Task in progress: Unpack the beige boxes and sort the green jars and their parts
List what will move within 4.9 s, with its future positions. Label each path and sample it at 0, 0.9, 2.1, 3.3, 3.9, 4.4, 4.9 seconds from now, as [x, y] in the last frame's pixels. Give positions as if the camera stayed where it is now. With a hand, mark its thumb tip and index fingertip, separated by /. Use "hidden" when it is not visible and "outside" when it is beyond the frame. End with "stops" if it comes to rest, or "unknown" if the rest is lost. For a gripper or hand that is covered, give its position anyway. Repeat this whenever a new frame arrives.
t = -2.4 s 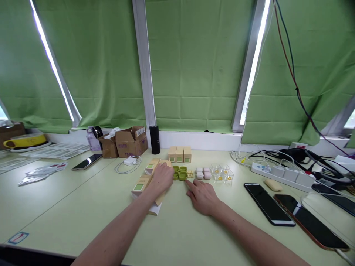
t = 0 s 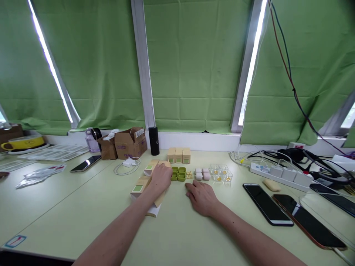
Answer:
beige box with green label: [186, 156] [186, 156] [194, 155] [195, 188] [196, 188] [196, 188] [195, 182]
left hand: [167, 176]/[169, 180] [181, 157]/[183, 151] [191, 154]/[190, 150] [187, 194]/[191, 181] [186, 194]/[188, 196] [192, 196]/[191, 182] [193, 191]/[190, 179]
right hand: [189, 193]/[189, 191] [191, 195]/[191, 194] [196, 191]/[195, 188] [205, 195]/[209, 197] [207, 188]/[207, 191] [209, 190]/[201, 185] [208, 190]/[202, 183]

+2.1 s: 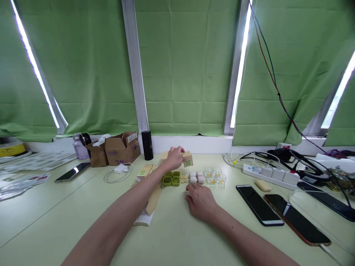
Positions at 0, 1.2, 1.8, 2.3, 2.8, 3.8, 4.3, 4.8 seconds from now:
beige box with green label: [187, 159] [188, 193] [189, 194] [190, 193] [188, 187] [188, 187] [189, 189] [190, 191]
left hand: [184, 159]/[183, 154] [180, 200]/[184, 186] [179, 200]/[181, 202] [185, 202]/[184, 188] [186, 197]/[183, 185] [184, 194]/[186, 191] [186, 195]/[190, 190] [186, 197]/[190, 187]
right hand: [189, 197]/[189, 194] [199, 200]/[202, 202] [201, 192]/[200, 196] [203, 194]/[195, 190] [201, 194]/[196, 188] [195, 199]/[194, 186] stops

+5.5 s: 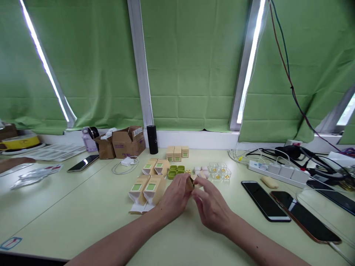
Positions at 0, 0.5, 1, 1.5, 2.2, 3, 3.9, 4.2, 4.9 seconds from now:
beige box with green label: [190, 183] [194, 182] [192, 181] [191, 182] [192, 185] [189, 177] [188, 172] [190, 173] [197, 176]
green jar lid with pink insert: hidden hidden [192, 182] [192, 182] [198, 180] [206, 177] [204, 184] [206, 187] [206, 187]
clear square jar body: hidden hidden hidden hidden hidden [201, 179] [204, 190] [206, 193] [206, 193]
left hand: [187, 191]/[192, 178] [187, 192]/[195, 179] [189, 192]/[191, 172] [188, 191]/[190, 172] [189, 194]/[196, 177] [184, 184]/[189, 167] [184, 176]/[181, 162] [183, 173]/[183, 167] [190, 176]/[189, 169]
right hand: [199, 197]/[192, 193] [208, 180]/[203, 176] [205, 182]/[200, 178] [202, 190]/[197, 185] [200, 187]/[198, 188] [209, 170]/[210, 175] [205, 179]/[204, 180] [204, 179]/[201, 175] [204, 176]/[200, 175]

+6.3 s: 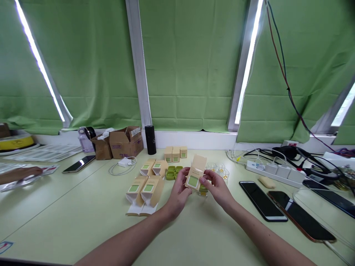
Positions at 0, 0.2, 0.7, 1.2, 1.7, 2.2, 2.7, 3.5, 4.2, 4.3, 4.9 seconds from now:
beige box with green label: [195, 176] [195, 176] [196, 174] [197, 174] [199, 177] [196, 177] [198, 177] [201, 179] [199, 176] [195, 170] [202, 183]
left hand: [194, 189]/[192, 171] [194, 189]/[192, 171] [194, 192]/[193, 170] [197, 187]/[194, 169] [197, 199]/[194, 168] [197, 186]/[196, 170] [194, 184]/[192, 171] [194, 185]/[193, 171] [193, 177]/[187, 183] [188, 174]/[184, 180] [184, 184]/[188, 182]
right hand: [200, 177]/[199, 177] [200, 177]/[199, 176] [202, 175]/[199, 174] [203, 175]/[200, 173] [207, 171]/[201, 174] [204, 173]/[201, 173] [201, 176]/[198, 179] [206, 172]/[200, 171] [213, 167]/[206, 172] [217, 165]/[208, 171] [206, 175]/[207, 172]

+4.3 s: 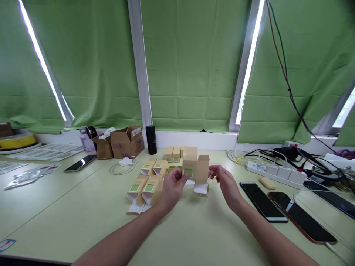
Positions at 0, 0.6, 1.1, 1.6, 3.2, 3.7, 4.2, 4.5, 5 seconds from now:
beige box with green label: [196, 170] [202, 183] [187, 159] [186, 162] hidden [211, 155] stops
green jar lid with pink insert: [203, 186] [203, 186] [203, 186] [203, 186] [203, 186] [203, 186] [199, 179] [195, 174] [194, 178]
clear square jar body: [204, 193] [204, 193] [204, 193] [204, 193] [204, 193] [204, 193] [198, 184] [197, 178] [198, 179]
left hand: [189, 174]/[185, 179] [185, 184]/[189, 182] [180, 167]/[177, 171] [183, 166]/[181, 172] [188, 174]/[186, 173] [192, 179]/[189, 177] [187, 178]/[186, 175] [187, 175]/[186, 175] [192, 175]/[191, 175]
right hand: [218, 165]/[208, 171] [207, 175]/[208, 172] [206, 175]/[205, 174] [196, 173]/[195, 171] unknown

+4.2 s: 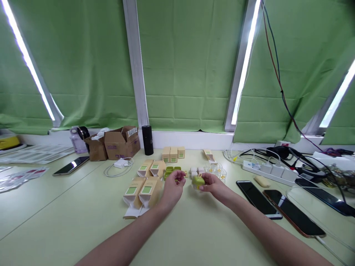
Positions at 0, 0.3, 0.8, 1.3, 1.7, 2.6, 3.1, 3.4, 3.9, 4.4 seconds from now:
green jar lid with pink insert: [199, 180] [196, 175] [194, 180] [194, 180] [192, 183] [191, 182] [182, 175] [182, 177] stops
clear square jar body: [197, 185] [197, 179] [198, 180] [199, 179] [197, 182] [197, 183] [197, 179] [200, 178] [222, 168] [224, 181]
left hand: [186, 179]/[185, 176] [186, 176]/[185, 176] [191, 176]/[190, 176] [191, 179]/[189, 176] [190, 177]/[188, 179] [187, 178]/[186, 181] [180, 169]/[177, 174] [181, 173]/[178, 177] stops
right hand: [199, 189]/[197, 180] [203, 177]/[195, 171] [201, 181]/[201, 172] [198, 185]/[206, 169] [195, 192]/[203, 172] [195, 191]/[199, 174] [200, 189]/[202, 171] [203, 186]/[204, 170] [227, 172]/[225, 173] [234, 183]/[230, 183]

